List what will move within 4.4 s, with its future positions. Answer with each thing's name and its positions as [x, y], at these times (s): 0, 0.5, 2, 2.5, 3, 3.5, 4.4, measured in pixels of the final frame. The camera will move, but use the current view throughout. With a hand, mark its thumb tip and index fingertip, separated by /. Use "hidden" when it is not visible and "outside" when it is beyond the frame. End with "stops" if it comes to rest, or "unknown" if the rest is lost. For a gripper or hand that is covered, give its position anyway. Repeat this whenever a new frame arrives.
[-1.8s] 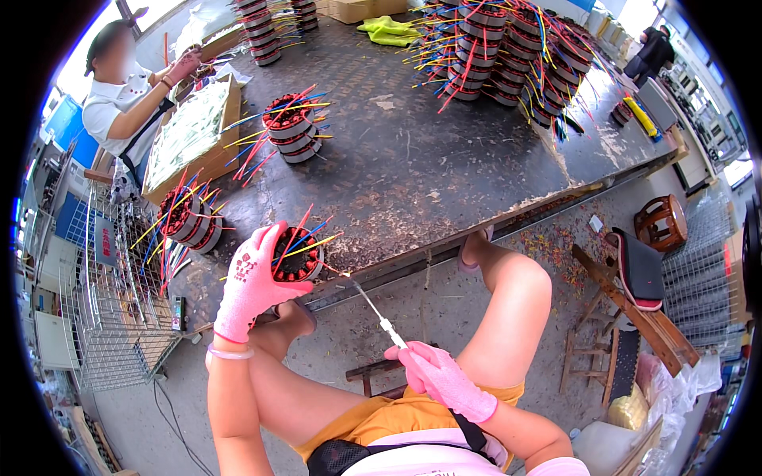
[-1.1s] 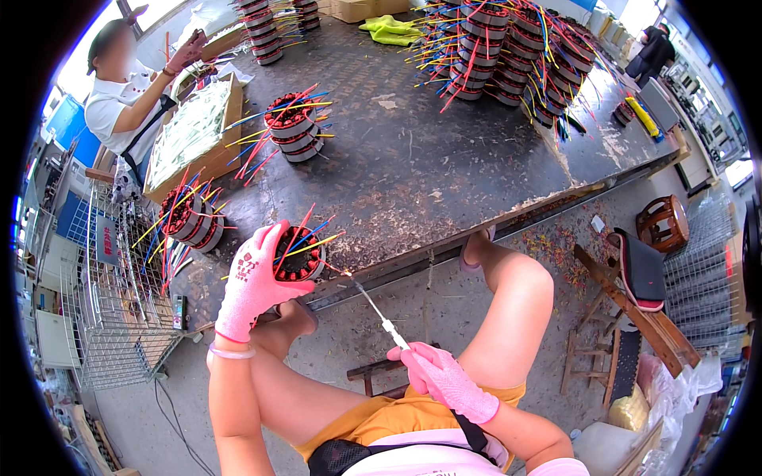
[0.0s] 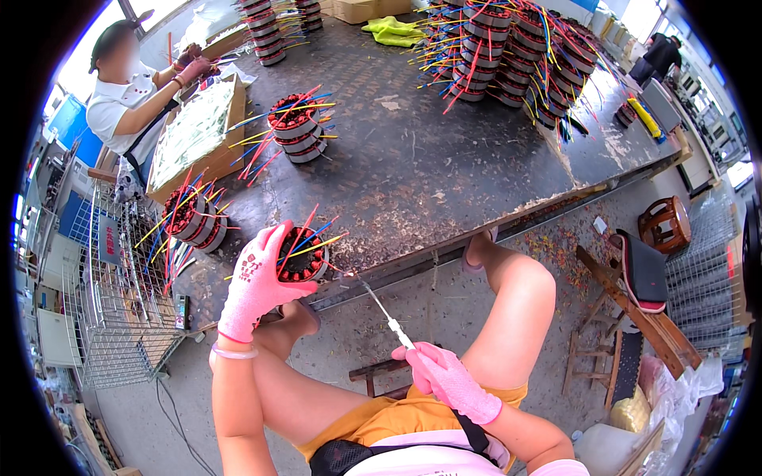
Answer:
motor stator stack with red, blue and yellow leads: [300, 256] [300, 256] [301, 256] [276, 243] [276, 246] [276, 247] [290, 264]
left hand: [305, 287]/[288, 222] [310, 287]/[289, 223] [309, 284]/[287, 219] [292, 263]/[255, 207] [292, 263]/[253, 208] [292, 264]/[254, 209] [300, 295]/[292, 230]
right hand: [411, 351]/[395, 357] [405, 349]/[391, 355] [412, 352]/[397, 356] [408, 360]/[387, 368] [405, 359]/[384, 369] [406, 361]/[385, 371] [415, 354]/[402, 357]

